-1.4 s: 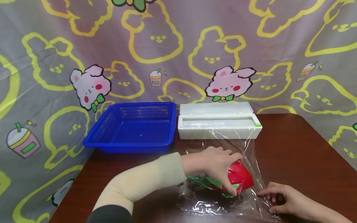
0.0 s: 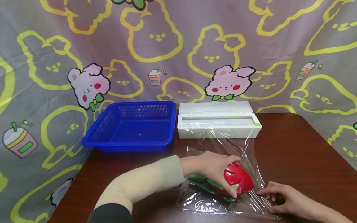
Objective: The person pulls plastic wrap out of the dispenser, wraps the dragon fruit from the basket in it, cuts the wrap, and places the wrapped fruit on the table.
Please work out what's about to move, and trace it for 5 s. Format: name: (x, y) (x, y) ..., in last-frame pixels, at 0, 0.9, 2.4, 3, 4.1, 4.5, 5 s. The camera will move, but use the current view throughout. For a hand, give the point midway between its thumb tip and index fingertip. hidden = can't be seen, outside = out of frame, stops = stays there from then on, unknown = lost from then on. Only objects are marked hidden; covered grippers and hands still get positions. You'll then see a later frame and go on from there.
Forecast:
left hand: (239, 177) (224, 168) (182, 207) (181, 205) (185, 190) (194, 172) (201, 167)
right hand: (263, 203) (263, 202) (270, 219) (272, 222) (265, 198) (255, 184) (247, 175)

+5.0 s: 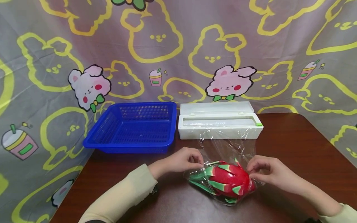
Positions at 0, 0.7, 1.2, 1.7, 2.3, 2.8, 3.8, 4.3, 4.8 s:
left hand: (202, 168) (205, 171) (206, 172) (204, 172) (204, 172) (199, 158) (202, 176) stops
right hand: (249, 177) (248, 177) (250, 176) (250, 176) (249, 177) (251, 176) (257, 185) (252, 181) (252, 187)

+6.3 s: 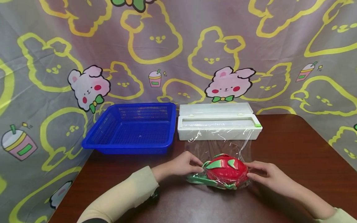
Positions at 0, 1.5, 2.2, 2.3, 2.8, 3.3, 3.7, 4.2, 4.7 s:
red and green dragon fruit: (223, 172) (222, 171) (222, 170) (222, 169) (221, 165) (221, 160) stops
clear plastic wrap sheet: (221, 162) (220, 161) (220, 161) (220, 161) (220, 158) (219, 155) stops
left hand: (204, 171) (206, 160) (214, 169) (214, 168) (213, 162) (211, 157) (211, 156) (211, 155) (216, 164)
right hand: (245, 172) (236, 169) (236, 167) (236, 166) (234, 160) (234, 155) (230, 160) stops

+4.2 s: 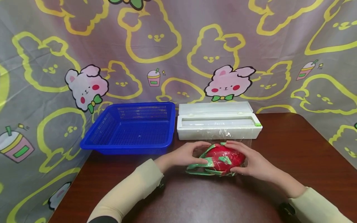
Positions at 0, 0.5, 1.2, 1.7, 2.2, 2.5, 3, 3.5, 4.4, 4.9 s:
red and green dragon fruit: (220, 159) (220, 159) (219, 157) (219, 155) (218, 151) (218, 149) (217, 147) stops
clear plastic wrap sheet: (219, 154) (219, 154) (219, 153) (219, 152) (219, 150) (219, 148) (218, 147) stops
left hand: (210, 155) (216, 164) (215, 160) (215, 154) (212, 147) (217, 147) (218, 146) (219, 144) stops
right hand: (228, 160) (228, 158) (227, 156) (227, 151) (226, 144) (225, 143) (227, 138) (226, 145) (233, 141) (244, 137)

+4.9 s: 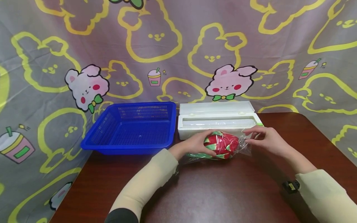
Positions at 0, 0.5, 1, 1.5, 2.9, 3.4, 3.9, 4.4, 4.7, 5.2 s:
left hand: (218, 143) (219, 143) (219, 143) (218, 143) (190, 148) (190, 144) (196, 145) (197, 148) (197, 147) (212, 141)
right hand: (245, 137) (238, 136) (234, 138) (232, 141) (230, 142) (230, 142) (230, 142) (229, 141) (229, 141) (232, 139)

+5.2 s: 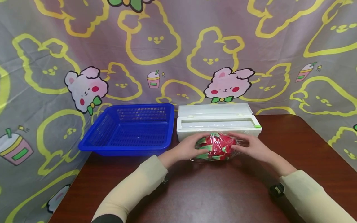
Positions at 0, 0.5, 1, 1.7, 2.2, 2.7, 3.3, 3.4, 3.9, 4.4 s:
left hand: (211, 142) (214, 137) (220, 126) (227, 119) (231, 119) (237, 119) (252, 120) stops
right hand: (230, 140) (250, 125) (257, 120) (253, 125) (254, 126) (255, 127) stops

